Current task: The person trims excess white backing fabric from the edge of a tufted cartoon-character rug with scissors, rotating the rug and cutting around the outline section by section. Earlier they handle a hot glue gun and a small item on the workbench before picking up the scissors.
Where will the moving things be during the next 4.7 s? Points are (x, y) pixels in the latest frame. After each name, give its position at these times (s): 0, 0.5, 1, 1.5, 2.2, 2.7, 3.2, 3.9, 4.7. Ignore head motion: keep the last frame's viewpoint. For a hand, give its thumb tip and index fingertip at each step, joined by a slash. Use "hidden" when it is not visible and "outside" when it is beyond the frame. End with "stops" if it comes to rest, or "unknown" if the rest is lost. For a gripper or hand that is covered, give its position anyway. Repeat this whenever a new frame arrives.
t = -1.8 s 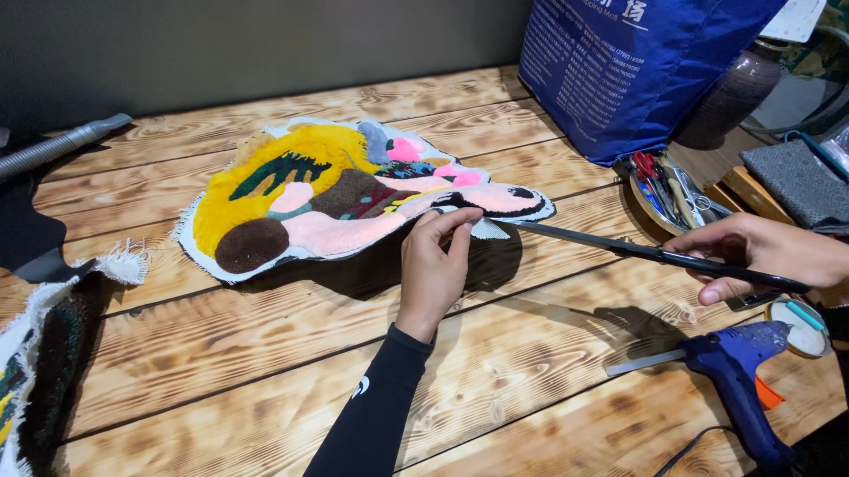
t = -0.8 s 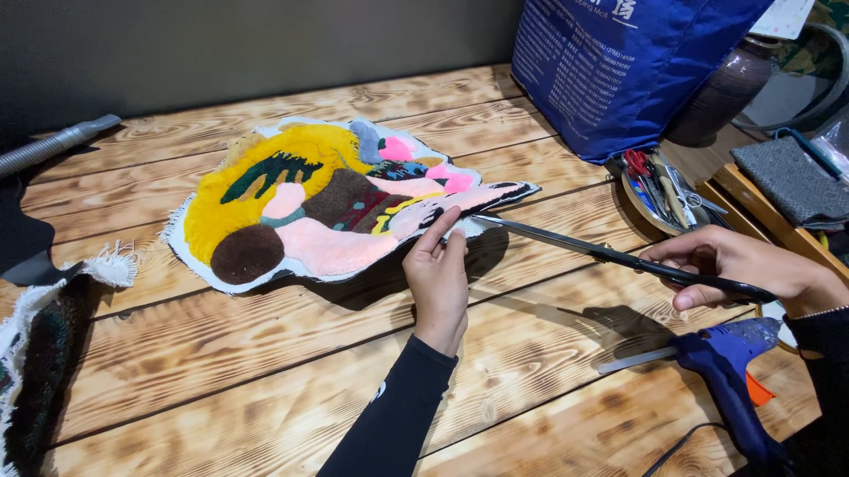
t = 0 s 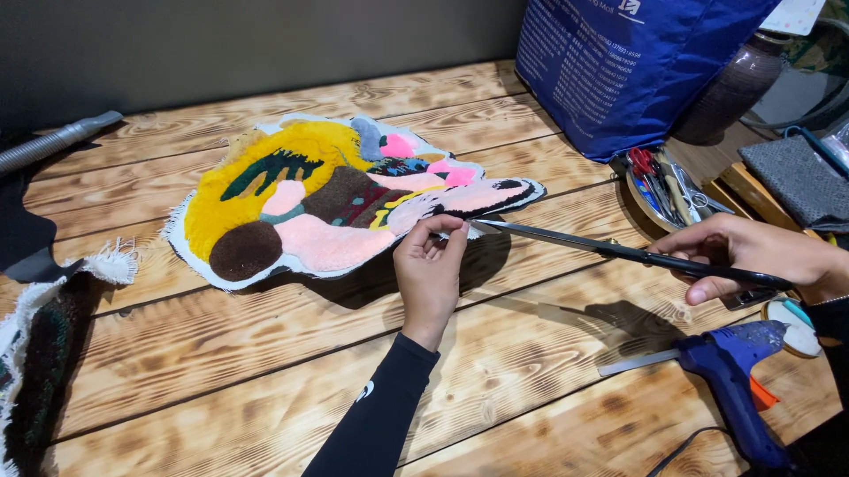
large black scissors: (626, 252) (628, 240) (633, 237) (628, 237) (623, 238) (621, 238) (615, 243) (613, 245) (605, 246)
left hand: (463, 228)/(460, 223) (461, 224)/(463, 211) (461, 225)/(463, 215) (463, 222)/(460, 210) (466, 227)/(461, 206) (466, 226)/(460, 208) (467, 225)/(461, 208) (466, 228)/(458, 207) (466, 222)/(440, 203)
right hand: (675, 303)/(655, 261) (672, 289)/(655, 243) (683, 292)/(661, 247) (676, 288)/(655, 244) (668, 287)/(649, 244) (665, 287)/(650, 246) (663, 292)/(641, 251) (660, 299)/(638, 251) (648, 299)/(630, 251)

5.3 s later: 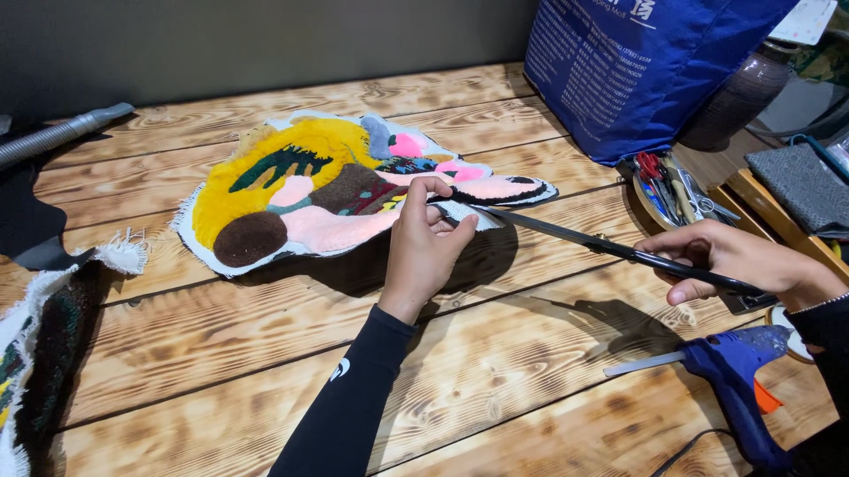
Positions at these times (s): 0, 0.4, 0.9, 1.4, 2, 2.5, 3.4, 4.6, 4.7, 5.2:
large black scissors: (612, 246) (607, 248) (607, 249) (605, 249) (604, 250) (600, 252) (607, 264) (621, 248) stops
left hand: (474, 218)/(447, 195) (475, 217)/(447, 193) (472, 215)/(446, 189) (473, 216)/(449, 190) (472, 214)/(447, 187) (473, 214)/(442, 187) (453, 230)/(434, 218) (461, 225)/(471, 217) (460, 224)/(469, 215) (460, 220)/(468, 205)
right hand: (655, 301)/(637, 253) (650, 304)/(631, 259) (656, 307)/(632, 253) (646, 304)/(631, 258) (651, 304)/(629, 252) (637, 306)/(626, 257) (647, 321)/(629, 267) (658, 305)/(649, 251) (665, 302)/(647, 251) (667, 304)/(652, 253)

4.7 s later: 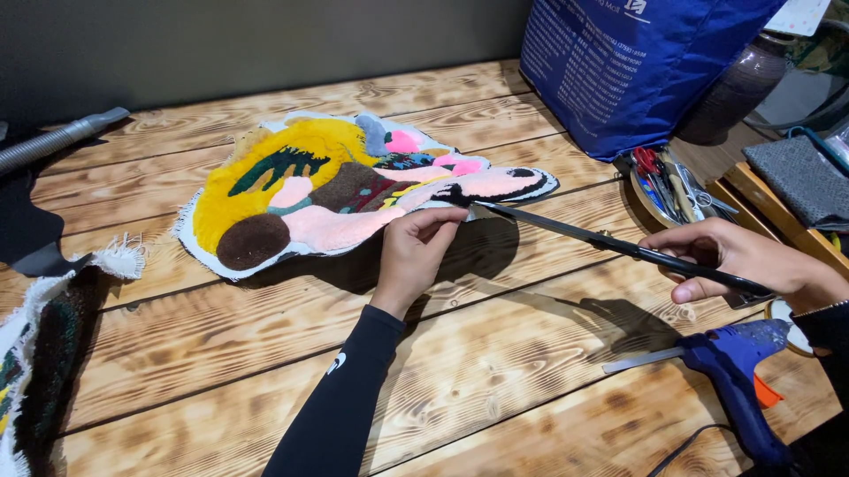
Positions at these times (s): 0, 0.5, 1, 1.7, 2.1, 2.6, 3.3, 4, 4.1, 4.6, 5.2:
left hand: (454, 224)/(463, 215) (453, 220)/(461, 205) (457, 215)/(461, 201) (462, 218)/(464, 199) (463, 220)/(465, 198) (465, 218)/(465, 195) (465, 222)/(467, 198) (464, 220)/(453, 202) (465, 221)/(457, 213) (464, 217)/(469, 197) (466, 208)/(471, 188)
right hand: (660, 298)/(642, 248) (662, 300)/(647, 250) (668, 299)/(657, 249) (655, 293)/(653, 244) (648, 298)/(647, 245) (640, 304)/(637, 249) (652, 304)/(639, 237) (645, 297)/(645, 243) (653, 297)/(648, 247) (661, 289)/(641, 245) (647, 292)/(636, 244)

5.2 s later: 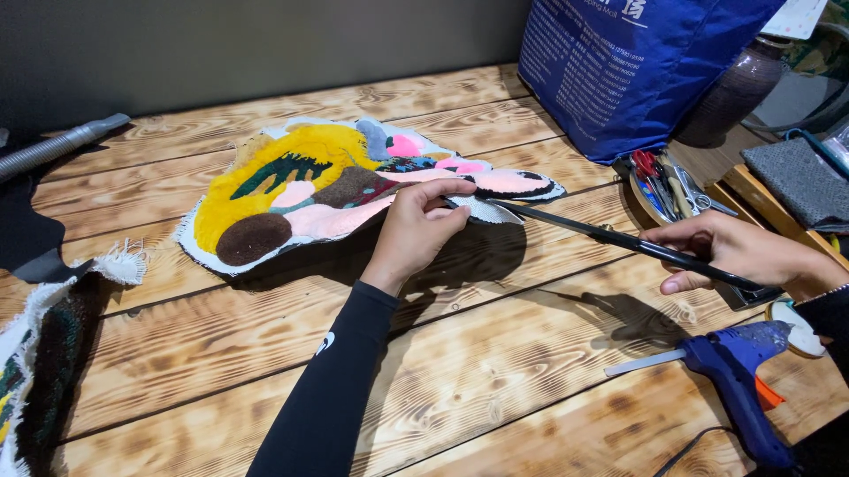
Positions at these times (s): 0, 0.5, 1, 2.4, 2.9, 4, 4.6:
tufted cartoon-character rug: (356, 189) (357, 189) (362, 189) (365, 192) (367, 193) (371, 195) (374, 197)
left hand: (468, 209)/(474, 189) (471, 211)/(476, 189) (477, 208)/(480, 182) (481, 212)/(466, 160) (485, 214)/(470, 161) (489, 225)/(466, 171) (490, 227)/(469, 170)
right hand: (651, 293)/(639, 245) (654, 300)/(637, 242) (648, 296)/(638, 248) (660, 298)/(656, 245) (653, 298)/(641, 240) (659, 313)/(649, 265) (653, 308)/(647, 256)

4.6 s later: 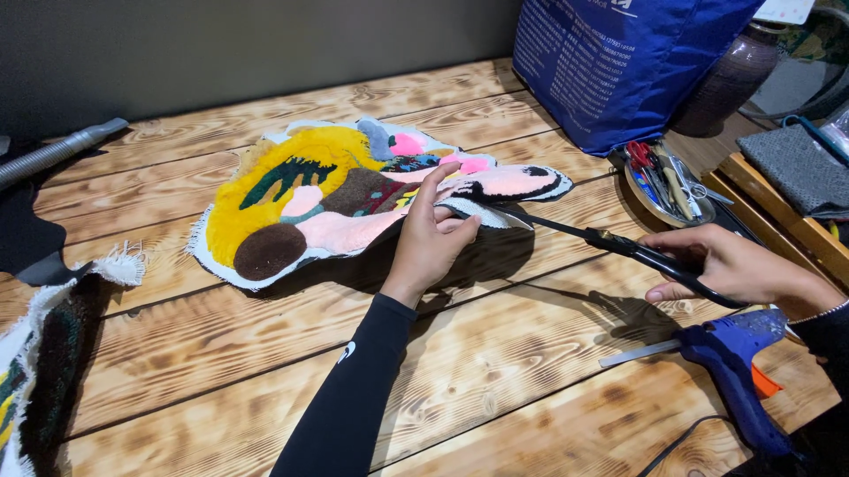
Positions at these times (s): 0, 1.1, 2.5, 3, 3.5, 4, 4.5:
large black scissors: (613, 242) (545, 172) (452, 294) (547, 361) (543, 313) (531, 293) (526, 278)
tufted cartoon-character rug: (363, 193) (342, 201) (271, 267) (272, 246) (273, 230) (270, 224) (267, 222)
left hand: (479, 222)/(458, 165) (440, 258)/(438, 220) (339, 337)/(340, 330) (377, 283)/(350, 271) (382, 248)/(355, 235) (383, 235)/(355, 222) (384, 234)/(354, 217)
right hand: (642, 299)/(637, 248) (528, 236)/(551, 199) (479, 363)/(477, 320) (580, 445)/(571, 361) (570, 387)/(571, 325) (556, 361)/(561, 302) (552, 342)/(550, 287)

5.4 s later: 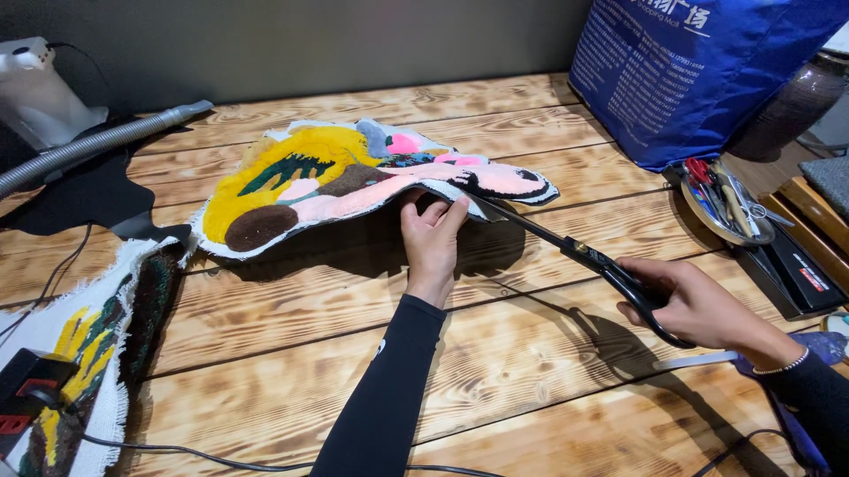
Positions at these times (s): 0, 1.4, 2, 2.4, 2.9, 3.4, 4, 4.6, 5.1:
left hand: (463, 200)/(436, 194) (470, 205)/(435, 182) (470, 206)/(437, 184) (470, 208)/(439, 183) (470, 209)/(442, 183) (469, 208)/(443, 184) (471, 210)/(445, 184) (474, 211)/(449, 185) (479, 214)/(454, 185)
right hand: (621, 314)/(612, 270) (607, 318)/(608, 284) (611, 310)/(609, 276) (608, 313)/(606, 277) (611, 321)/(604, 280) (611, 321)/(610, 287) stops

